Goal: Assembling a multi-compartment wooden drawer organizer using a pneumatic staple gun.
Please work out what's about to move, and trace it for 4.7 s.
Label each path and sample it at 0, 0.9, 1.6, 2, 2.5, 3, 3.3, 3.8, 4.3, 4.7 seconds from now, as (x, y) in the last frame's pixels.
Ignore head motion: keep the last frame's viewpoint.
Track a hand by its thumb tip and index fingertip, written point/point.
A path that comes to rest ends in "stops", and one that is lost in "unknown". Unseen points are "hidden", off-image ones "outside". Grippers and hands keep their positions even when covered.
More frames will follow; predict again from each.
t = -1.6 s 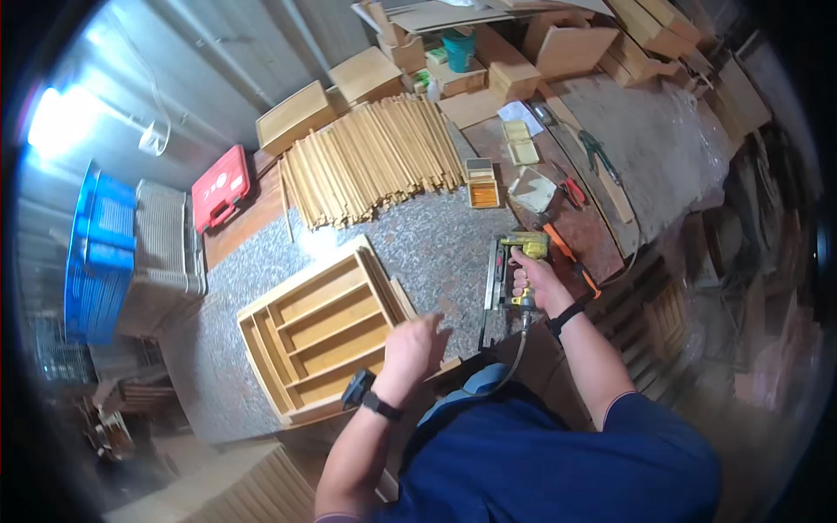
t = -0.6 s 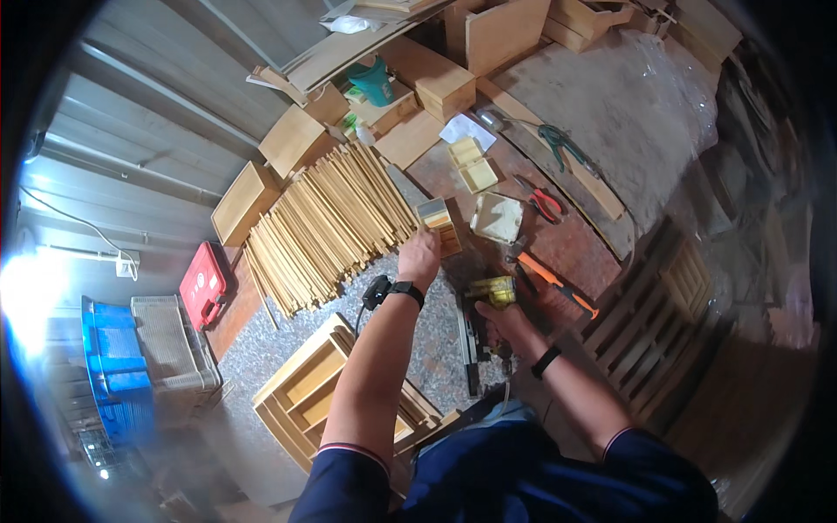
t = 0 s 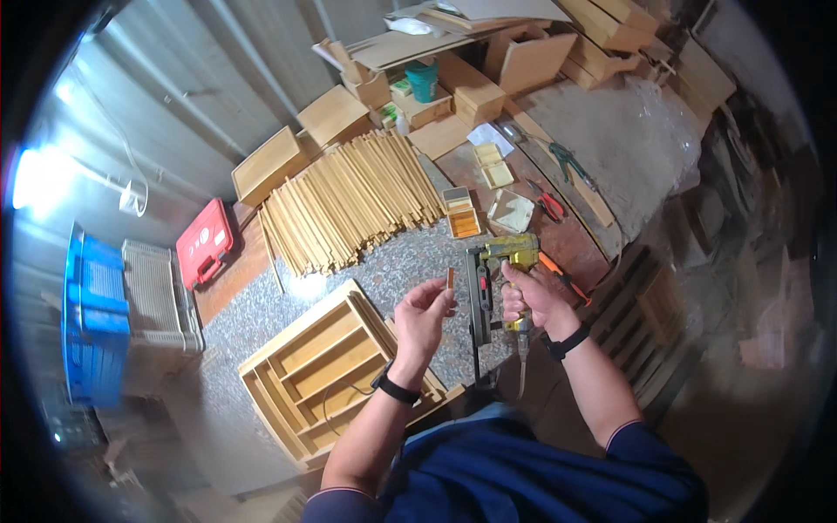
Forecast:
yellow pneumatic staple gun: (500, 268) (476, 310) (482, 287) (489, 273) (464, 252) (478, 298) (477, 304) stops
wooden drawer organizer: (327, 377) (327, 377) (327, 377) (327, 377) (327, 377) (327, 377) (327, 377) (337, 373) (314, 370) (243, 390)
strip of staples: (450, 278) (418, 338) hidden hidden hidden hidden hidden hidden hidden hidden
left hand: (449, 292)/(447, 284) (413, 349)/(411, 334) (437, 335)/(431, 312) (486, 326)/(447, 286) (473, 306)/(445, 280) (383, 398)/(376, 397) (388, 384)/(377, 375) (398, 378)/(386, 380) (360, 373)/(357, 394) (239, 421)/(250, 413)
right hand: (504, 265)/(510, 283) (503, 294)/(481, 329) (501, 276)/(488, 310) (509, 264)/(493, 295) (484, 232)/(491, 272) (473, 291)/(478, 306) (474, 300)/(477, 312) (473, 303)/(479, 314) (472, 302)/(475, 313) (477, 295)/(481, 305)

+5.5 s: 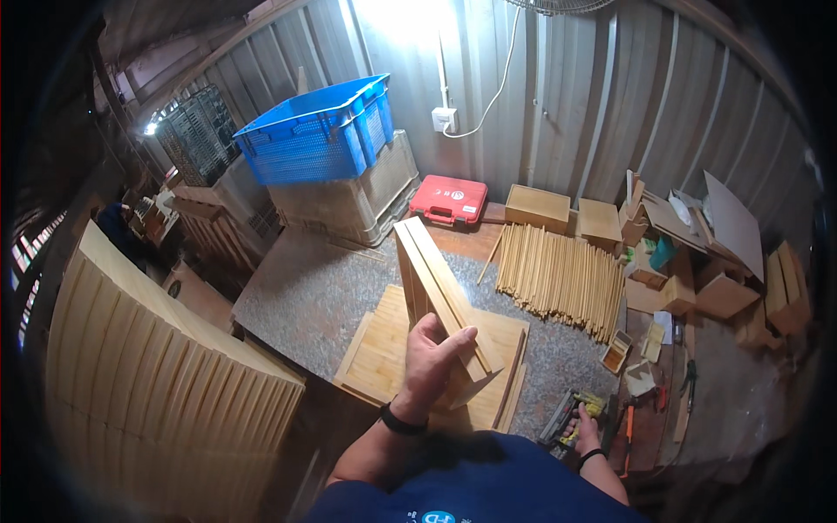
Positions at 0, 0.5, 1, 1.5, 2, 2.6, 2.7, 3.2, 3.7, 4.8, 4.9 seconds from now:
yellow pneumatic staple gun: (573, 414) (573, 415) (574, 414) (563, 375) (441, 336) (451, 329) (454, 330) (453, 331) (447, 333) (422, 276) (425, 275)
wooden drawer organizer: (442, 311) (438, 316) (430, 318) (429, 321) (421, 321) (416, 313) stops
left hand: (470, 330)/(471, 316) (445, 331)/(453, 326) (424, 333)/(437, 327) (427, 348)/(443, 336) (424, 366)/(439, 358) (441, 362)/(450, 363) (440, 362)/(450, 363) (440, 360)/(451, 362) (444, 363)/(456, 361) stops
right hand: (583, 403)/(576, 415) (583, 402)/(576, 413) (580, 402)/(574, 414) (561, 382)/(565, 382) (427, 369)/(434, 338) (439, 360)/(453, 343) (442, 359)/(455, 344) (444, 361)/(453, 341) (435, 365)/(449, 343) (416, 298)/(433, 301) (420, 297)/(438, 302)

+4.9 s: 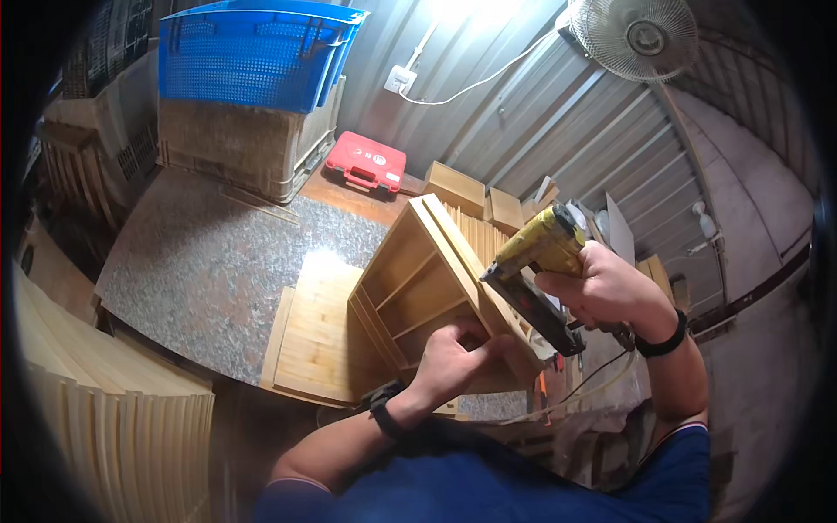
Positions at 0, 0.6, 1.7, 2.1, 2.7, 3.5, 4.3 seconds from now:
yellow pneumatic staple gun: (536, 259) (509, 222) (528, 337) (514, 378) (602, 337) (615, 282) (599, 284)
wooden drawer organizer: (435, 293) (438, 296) (424, 311) (369, 327) (517, 317) (490, 302) (476, 289)
left hand: (508, 340)/(493, 339) (507, 341)/(488, 336) (428, 325)/(410, 331) (319, 240)/(312, 236) (541, 290)/(520, 294) (523, 303)/(501, 296) (524, 290)/(517, 280)
right hand: (545, 282)/(543, 285) (512, 239)/(515, 249) (521, 346)/(531, 343) (506, 385)/(513, 385) (594, 351)/(587, 338) (614, 301)/(603, 294) (598, 302)/(587, 296)

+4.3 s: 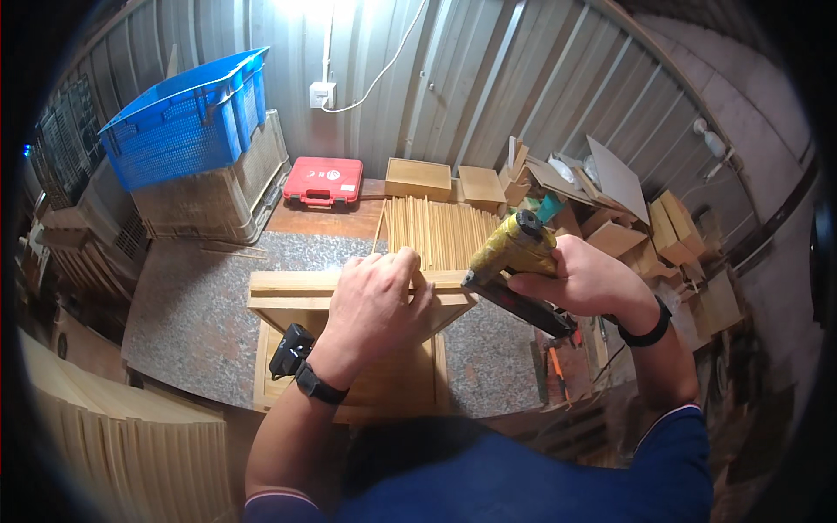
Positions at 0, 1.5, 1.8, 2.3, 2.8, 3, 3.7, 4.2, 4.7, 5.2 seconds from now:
yellow pneumatic staple gun: (515, 259) (516, 354) stops
wooden drawer organizer: (360, 298) (377, 327) (367, 340) (379, 340) (388, 338) (395, 339) (400, 339) (401, 341) (377, 345) (373, 343)
left hand: (425, 286)/(410, 277) (425, 335)/(409, 330) (405, 329)/(391, 328) (421, 343)/(409, 347) (421, 349)/(404, 354) (419, 347)/(401, 353) (412, 339)/(398, 352) (414, 345)/(399, 353) (416, 345)/(402, 350) (419, 345)/(406, 349)
right hand: (515, 284)/(511, 277) (505, 370)/(513, 354) (494, 375)/(504, 354) (480, 365)/(488, 355) (420, 385)/(428, 372) (421, 383)/(427, 373) (426, 377)/(424, 377) (447, 377)/(446, 378) (561, 368)/(564, 369) (542, 375)/(546, 377)

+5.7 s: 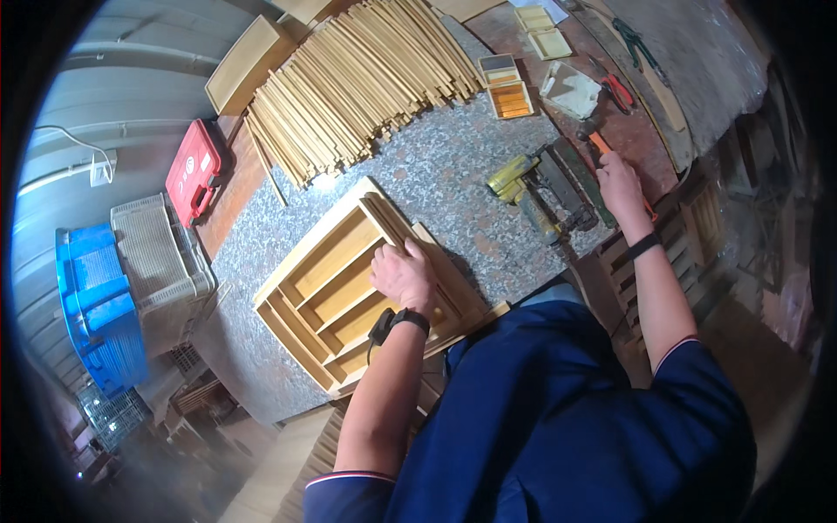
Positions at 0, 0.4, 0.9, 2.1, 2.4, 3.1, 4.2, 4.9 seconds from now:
flat black metal blade tool: (595, 157) (407, 206) (395, 203) (386, 193) (387, 196) (389, 201) stops
left hand: (408, 240)/(399, 253) (409, 253)/(405, 259) (413, 258)/(401, 264) (419, 245)/(415, 249) stops
right hand: (599, 170)/(604, 167) (423, 217)/(427, 211) (409, 220)/(410, 206) (405, 212)/(408, 208) (409, 216)/(412, 212) (408, 214)/(408, 214) (403, 203)/(403, 202) (409, 212)/(410, 212)

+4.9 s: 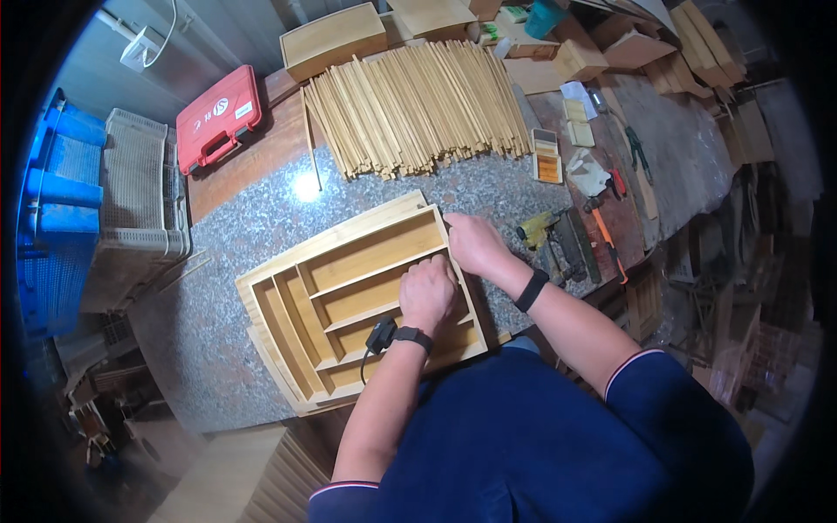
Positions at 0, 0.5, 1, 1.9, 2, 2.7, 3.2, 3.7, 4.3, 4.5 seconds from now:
yellow pneumatic staple gun: (548, 239) (548, 239) (548, 239) (543, 232) (549, 232) (472, 216) (463, 211) (463, 212) (523, 223) (539, 223)
wooden drawer organizer: (366, 301) (367, 300) (375, 297) (376, 290) (376, 290) (367, 293) (365, 294) (368, 293) (376, 289) (380, 289)
flat black metal blade tool: (443, 216) (463, 209) (555, 224) (607, 214) stops
left hand: (446, 265)/(439, 272) (446, 265)/(438, 271) (457, 277)/(435, 281) (427, 267)/(410, 283) (427, 268)/(410, 281) (423, 282)/(404, 280) (416, 287)/(406, 283) (422, 285)/(405, 281) (424, 277)/(406, 281) (422, 273)/(406, 282)
right hand: (455, 229)/(452, 230) (476, 219)/(469, 210) (558, 238)/(559, 234) (534, 269)/(547, 238) (540, 263)/(551, 236) (467, 213)/(469, 230) (458, 209)/(467, 226) (458, 212)/(456, 228) (516, 228)/(513, 238) (529, 228)/(531, 241)

